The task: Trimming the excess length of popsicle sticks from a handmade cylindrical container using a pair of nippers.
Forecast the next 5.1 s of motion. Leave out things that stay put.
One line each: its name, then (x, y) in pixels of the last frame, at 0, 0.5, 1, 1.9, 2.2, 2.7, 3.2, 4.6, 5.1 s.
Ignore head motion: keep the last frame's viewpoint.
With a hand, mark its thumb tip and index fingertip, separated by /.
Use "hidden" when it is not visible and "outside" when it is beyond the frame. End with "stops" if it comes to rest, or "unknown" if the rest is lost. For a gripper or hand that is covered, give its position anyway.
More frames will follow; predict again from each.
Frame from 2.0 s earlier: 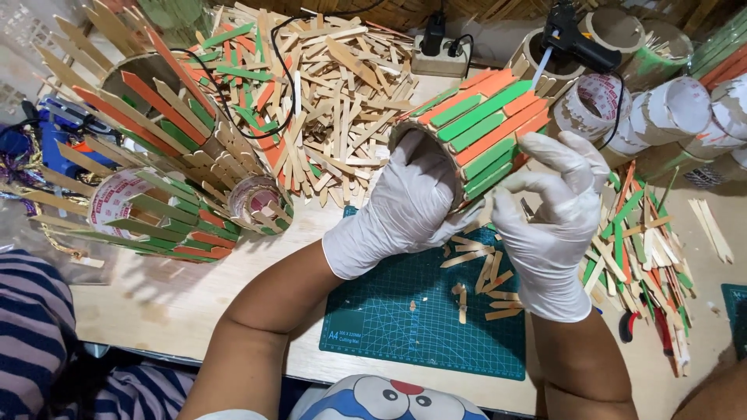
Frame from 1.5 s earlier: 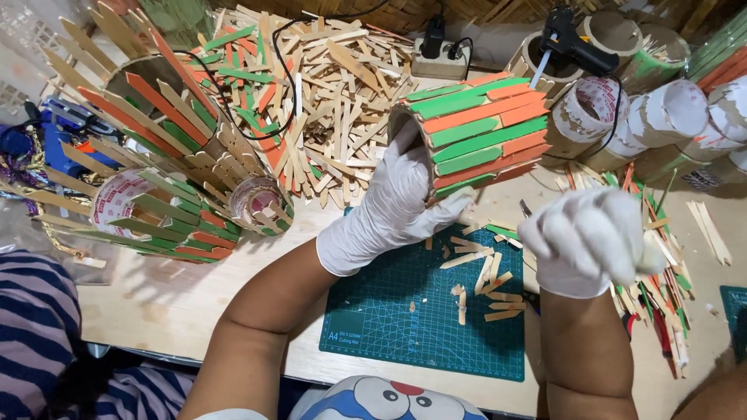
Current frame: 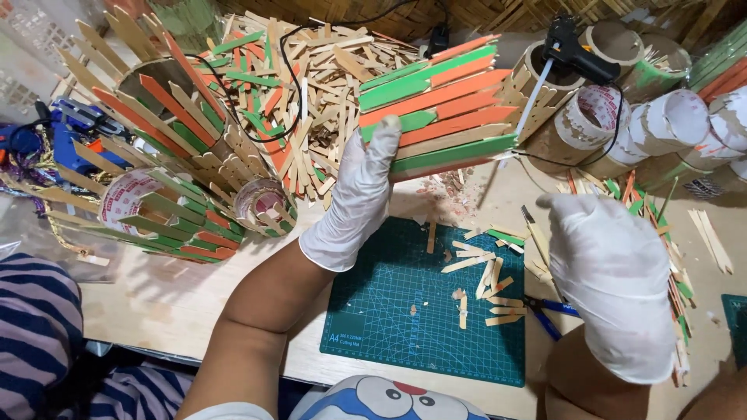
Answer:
cylindrical container covered in orange, green and plain popsicle sticks: (435, 113) (467, 134) (476, 137) (465, 130) (466, 136) (473, 144) (467, 133) (450, 118) (442, 128)
left hand: (365, 140)/(386, 119) (413, 153)/(439, 153) (468, 190)/(460, 141) (458, 169)/(450, 145) (454, 169)/(451, 146) (468, 183)/(460, 140) (460, 173)/(454, 140) (425, 147)/(430, 127) (385, 101)/(439, 88)
right hand: (573, 228)/(546, 200) (516, 186)/(521, 184) (523, 172)/(530, 179) (514, 203)/(521, 204) (508, 190)/(524, 177) (505, 186)/(515, 190) (496, 216)/(493, 218) (507, 193)/(518, 197) (526, 238)/(514, 243)

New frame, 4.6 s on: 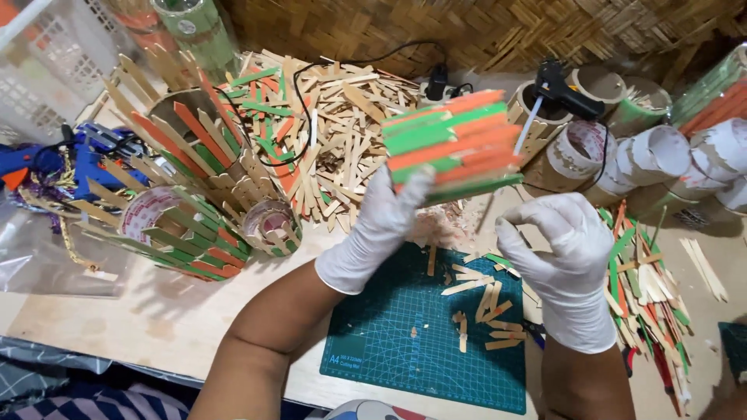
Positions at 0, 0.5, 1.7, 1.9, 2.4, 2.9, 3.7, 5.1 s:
cylindrical container covered in orange, green and plain popsicle sticks: (451, 147) (443, 155) (513, 166) (506, 164) (465, 114) (485, 84) (496, 83) (499, 88)
left hand: (428, 171)/(432, 154) (393, 131)/(440, 121) (464, 212)/(478, 169) (486, 218)/(484, 165) (432, 118)/(437, 100) (478, 122)/(459, 91) (438, 94)/(452, 69) (499, 162)/(461, 98)
right hand: (503, 215)/(513, 218) (522, 258)/(511, 263) (503, 216)/(526, 179) (500, 203)/(524, 166) (525, 184)/(547, 159) (484, 148)/(516, 135) (597, 140)/(593, 143) (523, 165)/(504, 147)

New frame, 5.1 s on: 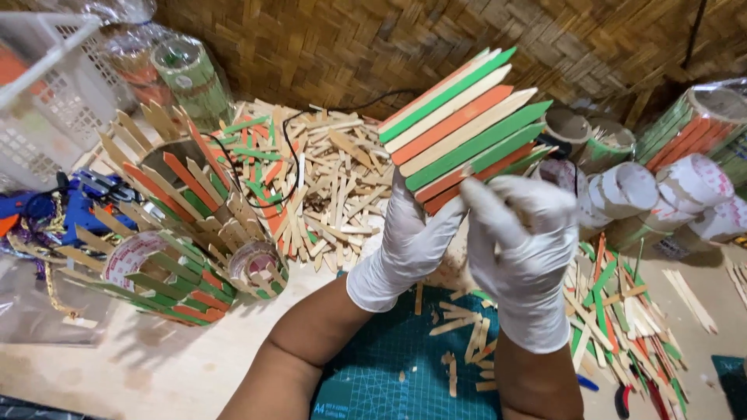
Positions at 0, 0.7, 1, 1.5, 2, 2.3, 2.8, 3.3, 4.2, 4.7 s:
cylindrical container covered in orange, green and plain popsicle sticks: (463, 131) (473, 142) (466, 135) (461, 132) (385, 101) (396, 102) (483, 155) (551, 179) (492, 162) (494, 160)
left hand: (469, 197)/(431, 140) (413, 144)/(430, 121) (397, 136)/(428, 116) (389, 137)/(420, 116) (322, 125)/(346, 100) (349, 138)/(371, 84) (477, 155)/(514, 115) (495, 216)/(513, 214) (465, 226)/(478, 186) (475, 218)/(470, 176)
right hand: (487, 200)/(466, 184) (519, 211)/(523, 186) (528, 201)/(516, 170) (528, 214)/(520, 177) (528, 219)/(540, 174) (520, 216)/(528, 170) (580, 231)/(629, 136) (574, 229)/(584, 195) (572, 236)/(586, 154) (528, 199)/(548, 174)

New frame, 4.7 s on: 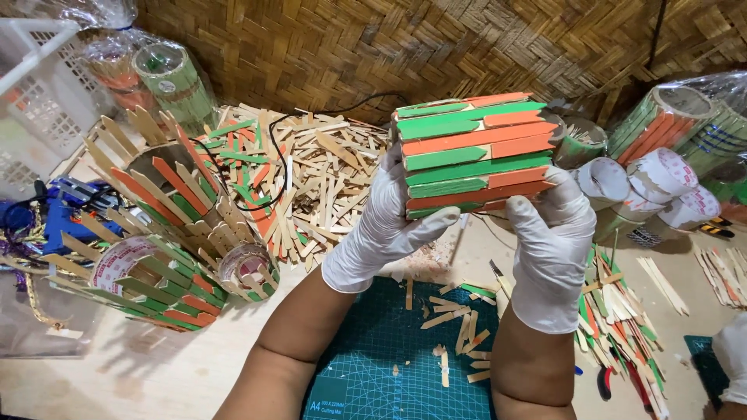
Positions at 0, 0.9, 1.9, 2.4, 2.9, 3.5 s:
cylindrical container covered in orange, green and plain popsicle sticks: (475, 155) (491, 161) (461, 126) (458, 124) (440, 106) (452, 129)
left hand: (460, 209)/(453, 170) (446, 201)/(466, 169) (449, 200)/(443, 188) (456, 194)/(443, 168) (397, 146)/(415, 122) (403, 146)/(404, 132)
right hand: (508, 190)/(525, 167) (498, 213)/(520, 179) (461, 191)/(474, 193) (474, 196)/(471, 199) (526, 162)/(534, 166) (471, 178)/(474, 181)

